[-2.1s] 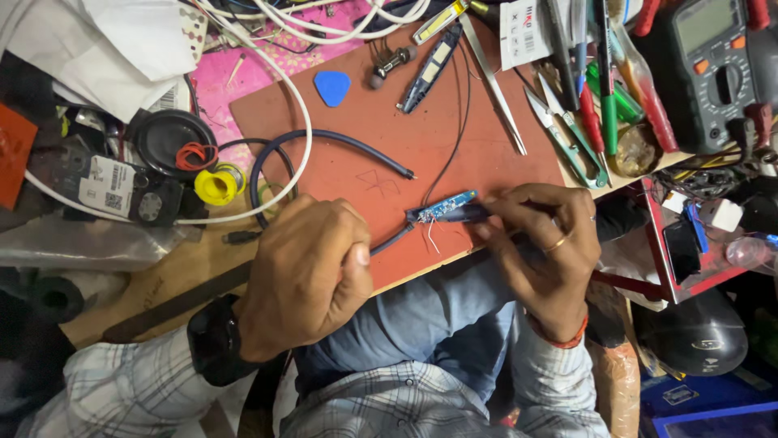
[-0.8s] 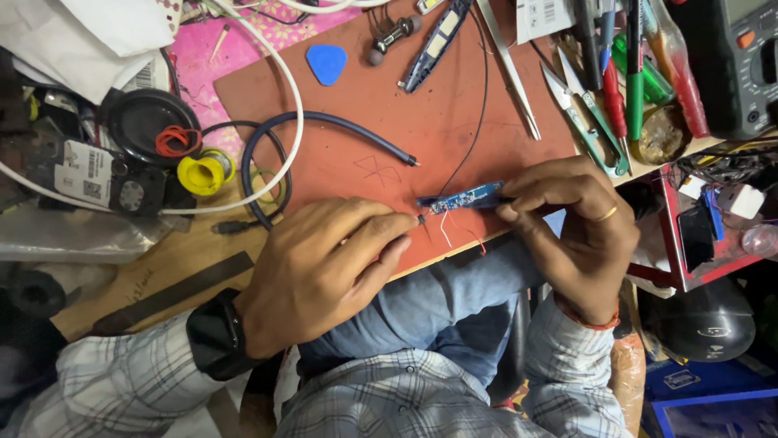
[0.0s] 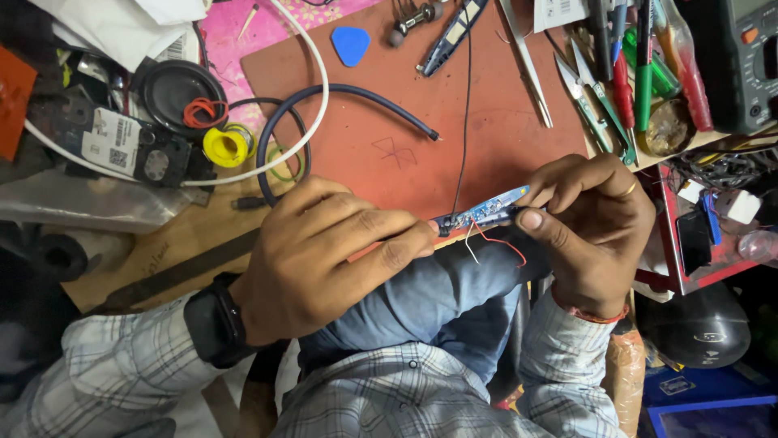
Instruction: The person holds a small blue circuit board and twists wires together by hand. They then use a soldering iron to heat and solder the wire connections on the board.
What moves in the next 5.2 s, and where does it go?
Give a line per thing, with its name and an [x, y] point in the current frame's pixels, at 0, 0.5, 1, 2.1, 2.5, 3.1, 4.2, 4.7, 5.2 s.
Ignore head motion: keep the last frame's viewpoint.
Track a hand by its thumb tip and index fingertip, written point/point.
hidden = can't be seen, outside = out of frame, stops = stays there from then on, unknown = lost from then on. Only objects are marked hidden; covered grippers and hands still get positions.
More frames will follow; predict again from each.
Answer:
small blue circuit board in casing: [486, 211] [486, 212] [476, 213] [459, 200] stops
earbud with thin black wire: [428, 13] [428, 13] [428, 13] [428, 13] [420, 46] [445, 53] [442, 192] [458, 205] [462, 216]
earbud with thin black wire: [399, 33] [399, 33] [399, 33] [399, 33] [399, 33] hidden hidden [479, 45] [567, 125]
dark blue casing with yellow battery: [452, 34] [452, 34] [452, 34] [452, 34] [457, 55] [468, 60] stops
left hand: [421, 254]/[426, 229] [410, 253]/[423, 223] [419, 252]/[418, 224] [414, 236]/[413, 215] [411, 241]/[414, 216] [421, 246]/[409, 206] [412, 116]/[425, 91] [460, 55]/[474, 8] [537, 188]/[557, 125]
right hand: [521, 214]/[558, 209] [520, 216]/[561, 208] [512, 215]/[562, 171] [511, 96]/[536, 64] [531, 123]/[584, 71] [497, 210]/[532, 195] [563, 205]/[604, 177] [596, 209]/[636, 193] [529, 113]/[586, 23]

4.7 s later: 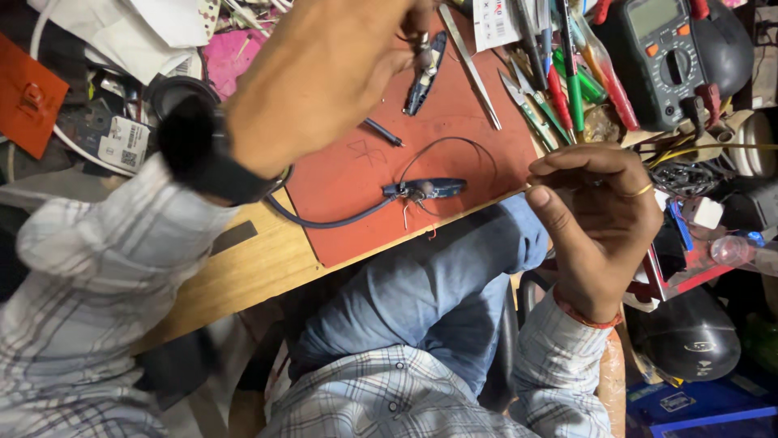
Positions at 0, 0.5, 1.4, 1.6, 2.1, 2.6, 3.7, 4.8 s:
thick dark blue neckband cable: [304, 223] [304, 223] [304, 223] [304, 223] [304, 223] [304, 223] [304, 223] [291, 95]
earbud with thin black wire: [424, 57] [462, 92] [281, 151] [259, 158] stops
left hand: [406, 62]/[409, 25] [426, 123]/[423, 73] [289, 137]/[273, 110] [418, 213]/[410, 146] [397, 177]/[401, 152] [396, 175]/[402, 153] [388, 160]/[382, 152] [367, 159]/[388, 120]
right hand: [531, 187]/[561, 172] [466, 108]/[490, 32] [470, 157]/[471, 138] [426, 181]/[440, 161] [438, 170]/[473, 141] [441, 164]/[473, 137] [459, 134]/[471, 131] [441, 158]/[444, 139]

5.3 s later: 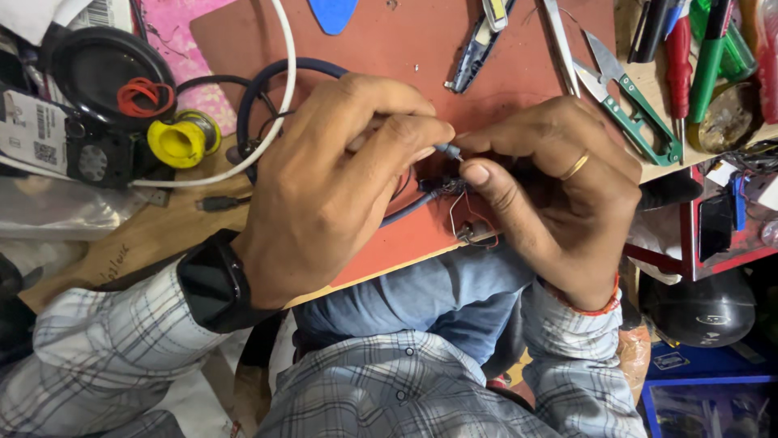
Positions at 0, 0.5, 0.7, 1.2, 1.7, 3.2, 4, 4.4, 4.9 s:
left hand: [417, 145]/[435, 125] [431, 165]/[438, 146] [431, 159]/[438, 145] [433, 176]/[460, 130] [439, 171]/[450, 141] [440, 171]/[449, 145] [420, 178]/[453, 148] [425, 170]/[449, 144] [427, 167]/[452, 141]
right hand: [462, 163]/[477, 139] [477, 158]/[492, 156] [485, 158]/[498, 154] [473, 149]/[494, 143] [470, 154]/[492, 148] [487, 186]/[481, 155] [480, 185]/[499, 166] stops

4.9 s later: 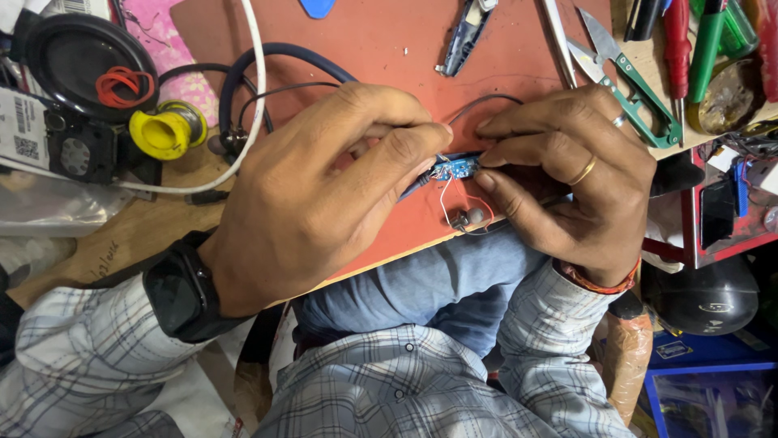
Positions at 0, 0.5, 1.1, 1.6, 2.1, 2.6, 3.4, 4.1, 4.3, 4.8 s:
thick dark blue neckband cable: [270, 49] [268, 54] [270, 60] [273, 65] [273, 61] [269, 58] [270, 59] [273, 60] stops
left hand: [417, 152]/[440, 123] [428, 162]/[428, 132] [435, 159]/[440, 135] [412, 152]/[426, 138] [433, 151]/[436, 134] [430, 148]/[427, 136] [433, 147]/[426, 132] [441, 162]/[430, 154] [445, 173]/[435, 160] [441, 172]/[430, 157]
right hand: [474, 176]/[493, 153] [477, 171]/[515, 131] [449, 156]/[477, 147] [458, 148]/[477, 144] [454, 144]/[480, 140] [455, 133]/[483, 138] [465, 136]/[490, 138] [464, 129]/[486, 136] [459, 128]/[482, 134] [481, 135]/[504, 136]

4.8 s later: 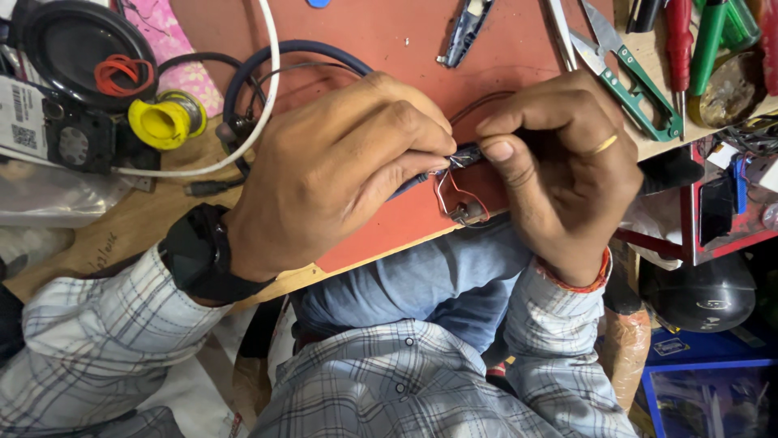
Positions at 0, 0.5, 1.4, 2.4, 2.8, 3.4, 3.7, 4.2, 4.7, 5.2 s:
thick dark blue neckband cable: [277, 47] [271, 46] stops
right hand: [483, 126]/[505, 127] [460, 173]/[493, 152] [451, 166]/[489, 147] [464, 156]/[495, 141] [460, 155]/[491, 143] [450, 168]/[490, 144] [451, 164]/[497, 147] [454, 161]/[490, 147] [471, 141]/[491, 140] [470, 144]/[496, 140]

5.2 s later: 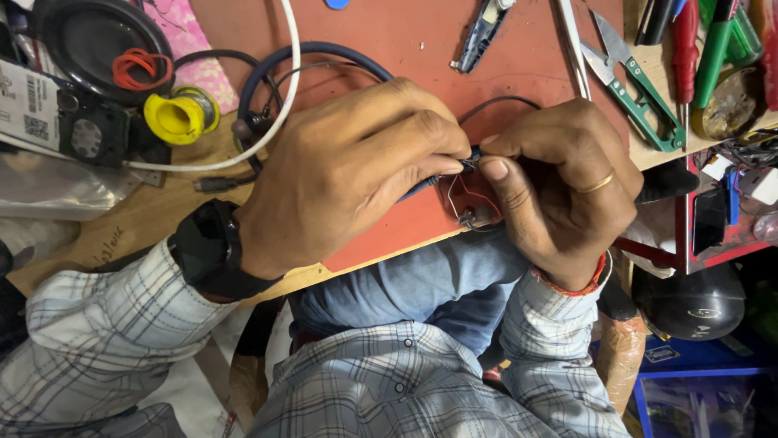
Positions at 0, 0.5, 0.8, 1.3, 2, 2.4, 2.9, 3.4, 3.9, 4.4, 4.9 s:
thick dark blue neckband cable: [289, 50] [288, 52] [290, 52] [295, 52] [294, 49] [295, 47] [296, 51] [301, 58] [298, 59] [320, 52] [340, 42]
left hand: [457, 170]/[448, 147] [454, 170]/[454, 141] [453, 172]/[453, 143] [458, 179]/[457, 147] [462, 176]/[461, 145] [461, 173]/[457, 148] [470, 179]/[461, 149] [466, 179]/[470, 147] [464, 180]/[455, 149] [456, 181]/[463, 146] [448, 151]/[479, 122]
right hand: [482, 148]/[508, 145] [471, 160]/[502, 143] [478, 150]/[497, 142] [482, 147]/[500, 145] [476, 161]/[500, 145] [474, 173]/[504, 147] [461, 166]/[494, 149] [466, 168]/[509, 150] [474, 172]/[501, 152] [494, 181]/[522, 167] [718, 161]/[749, 139]

